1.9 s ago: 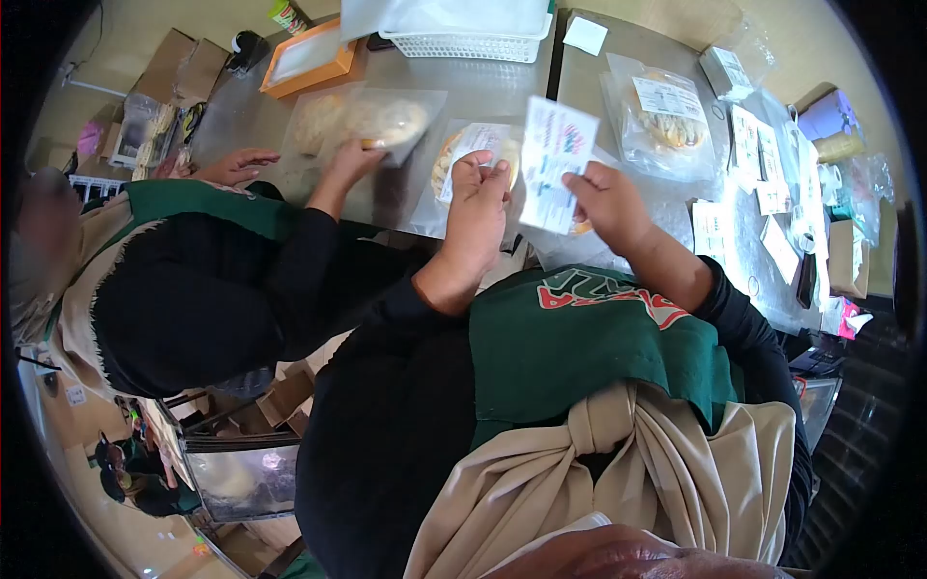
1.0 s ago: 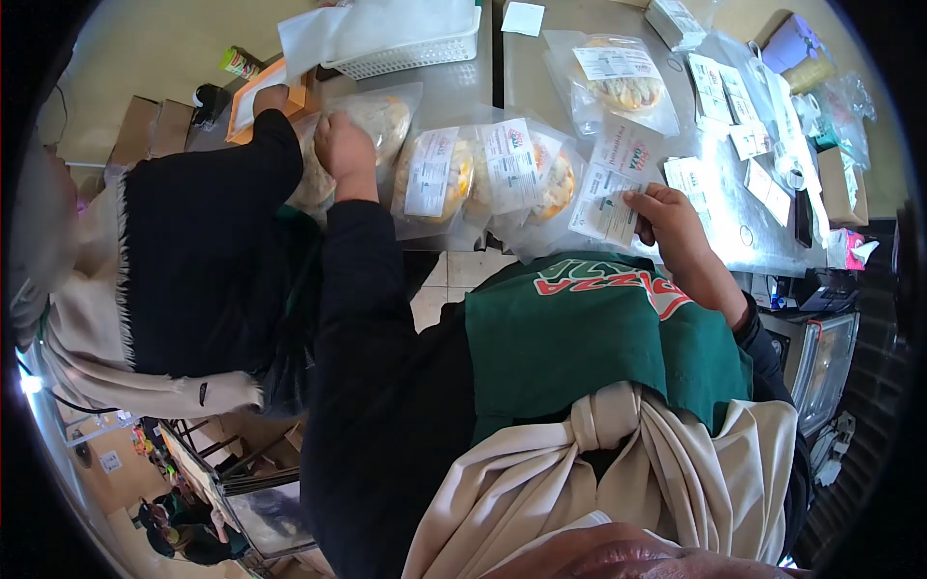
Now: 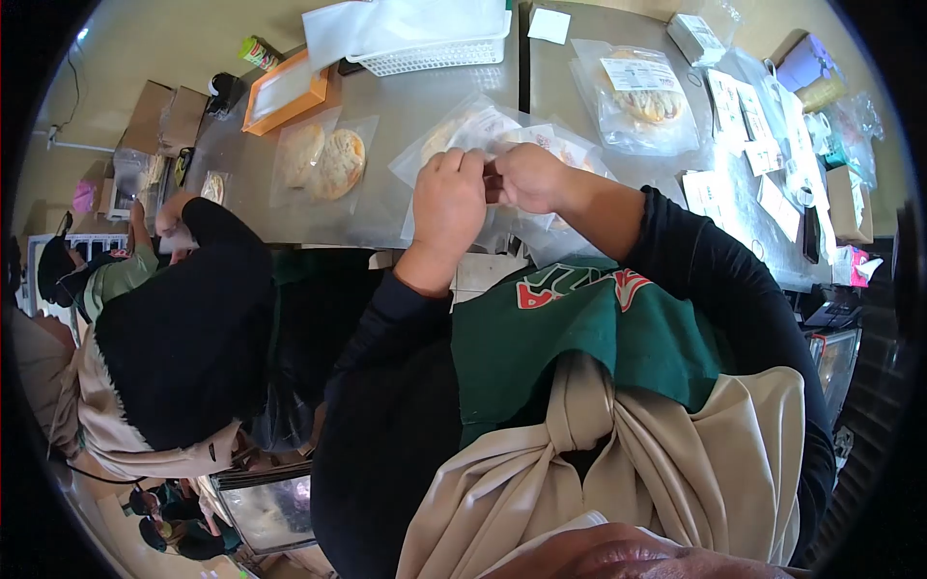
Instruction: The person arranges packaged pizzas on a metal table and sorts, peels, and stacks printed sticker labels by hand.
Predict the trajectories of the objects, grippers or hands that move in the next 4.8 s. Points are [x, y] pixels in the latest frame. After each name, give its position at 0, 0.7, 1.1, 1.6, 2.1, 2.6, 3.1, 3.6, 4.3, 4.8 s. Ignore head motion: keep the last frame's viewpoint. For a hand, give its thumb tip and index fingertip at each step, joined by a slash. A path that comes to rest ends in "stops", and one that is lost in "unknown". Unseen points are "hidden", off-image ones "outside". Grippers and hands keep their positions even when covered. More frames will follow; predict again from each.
bagged small pizza: [455, 142] [437, 114] [438, 108] [430, 181] [483, 139] [556, 166] [553, 160] [553, 159] outside [614, 8]
pile of bagged pizzas: [565, 156] [565, 156] [565, 156] [565, 156] [583, 193] [569, 189] [555, 180] [542, 180] [600, 2] [604, 31]
printed pizza label: [485, 135] [436, 106] [435, 99] [413, 187] [480, 174] [550, 164] [552, 157] [551, 140] outside outside
left hand: [477, 171]/[480, 159] [389, 172]/[379, 182] [399, 130]/[403, 134] [467, 218]/[470, 225] [445, 167]/[450, 167] [540, 251]/[545, 255] [513, 235]/[518, 237] [522, 224]/[520, 231] [576, 5]/[569, 6] [599, 171]/[583, 146]
right hand: [480, 157]/[474, 165] [581, 183]/[591, 172] [609, 195]/[616, 185] [586, 147]/[600, 141] [603, 188]/[604, 186] [641, 193]/[628, 196] [619, 196]/[620, 198] [614, 185]/[617, 187] [671, 6]/[671, 15] [673, 48]/[670, 49]

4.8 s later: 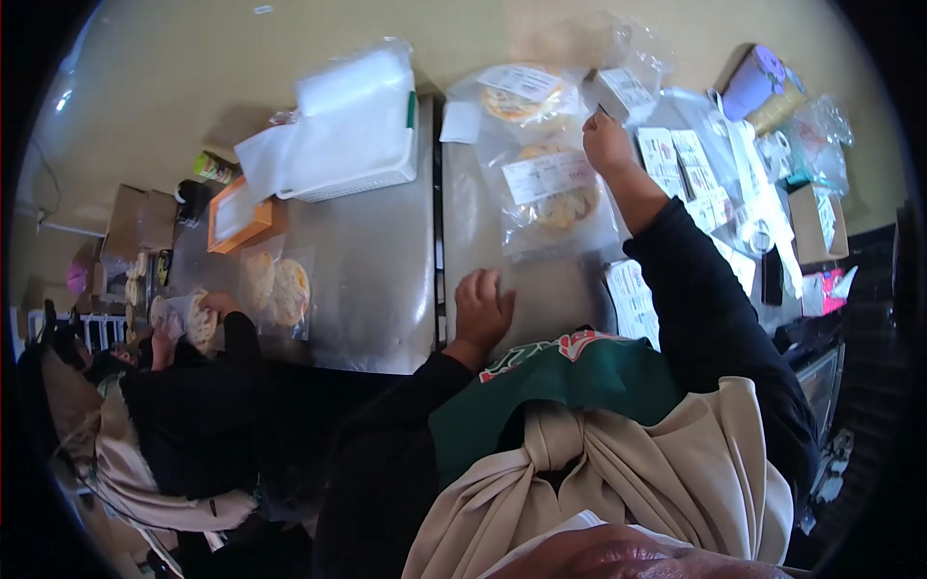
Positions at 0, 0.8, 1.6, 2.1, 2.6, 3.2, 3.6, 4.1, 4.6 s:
bagged small pizza: [520, 93] [475, 108] [474, 111] [477, 94] [467, 74] [446, 92] [452, 95] [444, 102] [444, 102]
printed pizza label: [519, 81] [469, 102] [470, 107] [465, 97] [460, 85] [456, 99] [466, 101] [457, 104] [457, 104]
left hand: [509, 292]/[491, 270] [493, 148]/[465, 125] [463, 154]/[462, 164] [457, 107]/[451, 108] [433, 13]/[438, 7] [420, 53]/[405, 62] [440, 58]/[410, 58] [444, 80]/[426, 68] [597, 339]/[610, 313]
right hand: [589, 126]/[588, 125] [633, 328]/[660, 281] [640, 320]/[659, 284] [641, 320]/[659, 285] [640, 322]/[659, 285] [640, 321]/[659, 286] [640, 321]/[658, 285] [634, 327]/[664, 285] [629, 332]/[654, 283]

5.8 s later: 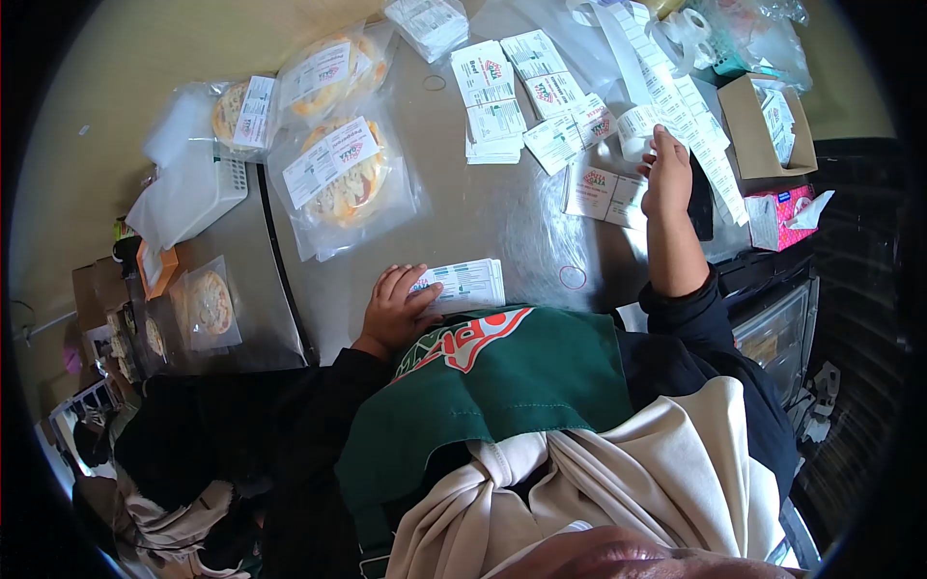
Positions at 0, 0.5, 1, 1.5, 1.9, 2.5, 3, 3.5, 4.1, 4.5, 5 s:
stack of printed labels: [461, 287] [457, 285] [456, 279] [459, 268] [473, 259] [479, 257] [468, 246] stops
long white sticker strip: [637, 133] [585, 133] [600, 227] [575, 270] [513, 323] [430, 338] [433, 362] [566, 379] [439, 249] [495, 293] [482, 303]
left hand: [439, 314]/[437, 287] [437, 316]/[438, 287] [439, 320]/[437, 289] [438, 322]/[430, 288] [432, 329]/[420, 296] [423, 338]/[403, 309] [426, 406]/[431, 385] [420, 399]/[434, 379] [362, 291]/[385, 287] [453, 314]/[459, 308] [471, 334]/[462, 320]
right hand: [654, 124]/[648, 132] [597, 173]/[595, 168] [614, 256]/[594, 247] [587, 298]/[566, 292] [513, 363]/[496, 365] [441, 390]/[422, 382] [454, 399]/[427, 391] [764, 336]/[762, 314] [554, 293]/[574, 251] [487, 289]/[497, 316] [495, 304]/[505, 323]

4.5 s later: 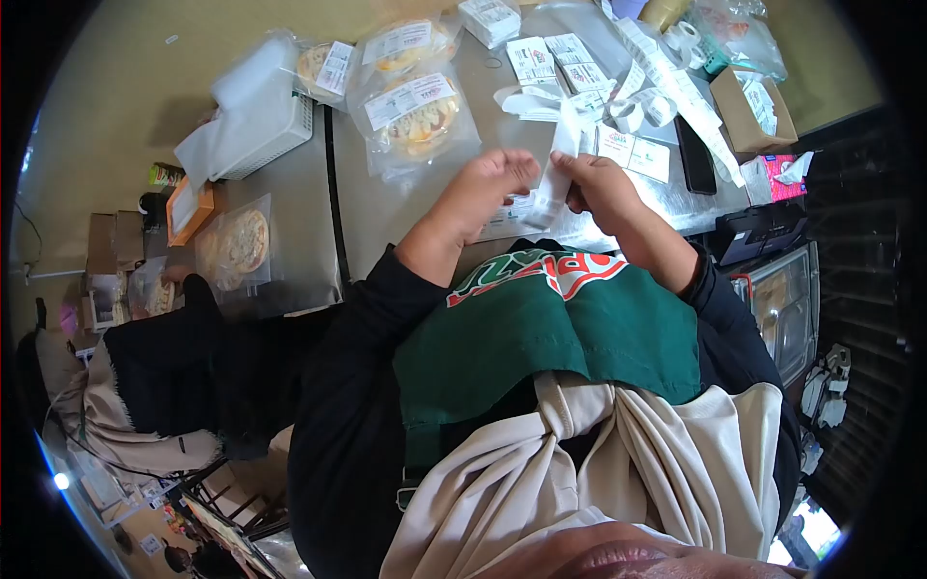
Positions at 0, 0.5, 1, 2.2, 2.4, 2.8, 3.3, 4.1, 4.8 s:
long white sticker strip: [561, 159] [548, 173] [543, 180] [534, 188] [532, 188] [542, 181] [540, 179] [532, 180] [547, 197]
printed pizza label: hidden hidden hidden hidden hidden hidden hidden [495, 212] [462, 168]
left hand: [533, 160]/[534, 168] [540, 195]/[534, 181] [536, 210]/[534, 198] [497, 225]/[491, 225] [494, 224]/[482, 217] [526, 211]/[519, 195] [534, 222]/[534, 207] [477, 224]/[481, 182] [431, 172]/[428, 145]
right hand: [554, 156]/[560, 185] [557, 180]/[564, 199] [551, 192]/[561, 209] [546, 236]/[552, 236] [546, 234]/[553, 234] [551, 195]/[557, 214] [551, 189]/[561, 209] [540, 225]/[546, 220] [539, 230]/[541, 222]

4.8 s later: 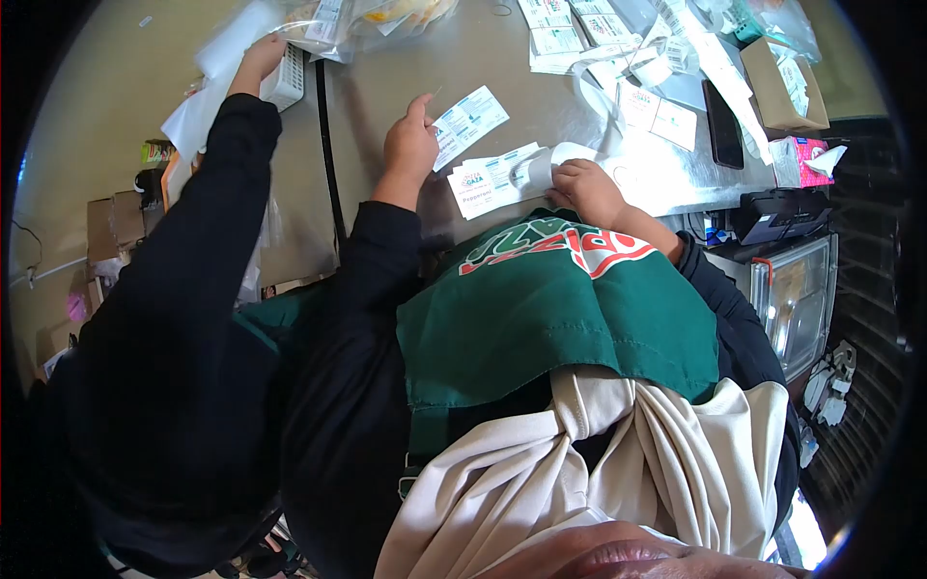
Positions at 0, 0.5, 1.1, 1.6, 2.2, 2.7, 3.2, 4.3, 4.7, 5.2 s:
long white sticker strip: [562, 159] [564, 158] [561, 165] [552, 166] [548, 167] [544, 166] [540, 167] [562, 147] [571, 149] [562, 170]
printed pizza label: [466, 126] [485, 139] [454, 122] stops
printed pizza label: hidden hidden hidden hidden hidden hidden [492, 154] [491, 131] stops
left hand: [432, 129]/[428, 100] [453, 148]/[454, 109] [511, 169]/[503, 176] [500, 186]/[496, 187] [519, 197]/[492, 187] [488, 202]/[465, 169] [478, 192]/[458, 159] [422, 131]/[410, 118] [544, 185]/[543, 167] [551, 198]/[552, 187]
right hand: [552, 195]/[555, 186] [554, 194]/[556, 186] [549, 200]/[552, 191] [545, 196]/[548, 190] [547, 196]/[549, 193] [548, 193]/[547, 182] [548, 196]/[550, 188] [559, 167]/[559, 165] [571, 139]/[564, 156] [568, 154]/[554, 166]

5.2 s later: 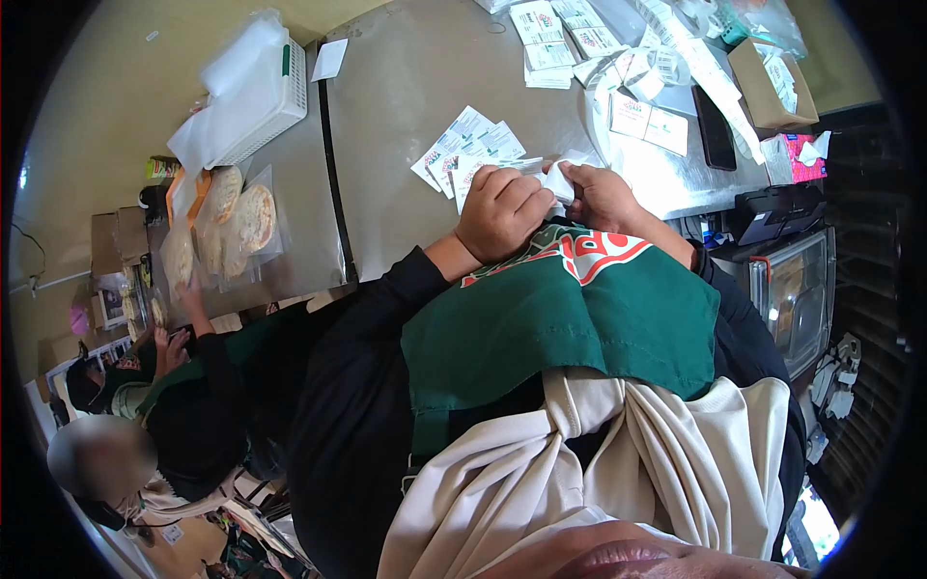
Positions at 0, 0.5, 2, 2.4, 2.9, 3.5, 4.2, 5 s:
long white sticker strip: [559, 179] [577, 158] [542, 158] [529, 161] [529, 165] [532, 167] [537, 164] [545, 174]
printed pizza label: hidden hidden [491, 166] [477, 141] [223, 265] [214, 230] [205, 207] [355, 80]
bagged cheese pizza: hidden [219, 206] [219, 206] [219, 206] [219, 206] [217, 205] [205, 214] [363, 93]
left hand: [549, 207]/[550, 196] [511, 177]/[504, 173] [472, 188]/[455, 160] [451, 153]/[450, 147] [245, 289]/[247, 294] [217, 251]/[216, 251] [179, 229]/[176, 217] [341, 113]/[343, 104]
right hand: [564, 164]/[551, 177] [578, 159]/[571, 172] [545, 193]/[543, 185] [536, 198]/[527, 185] [538, 200]/[531, 187] [538, 202]/[528, 185] [542, 204]/[526, 181] [545, 210]/[533, 194]

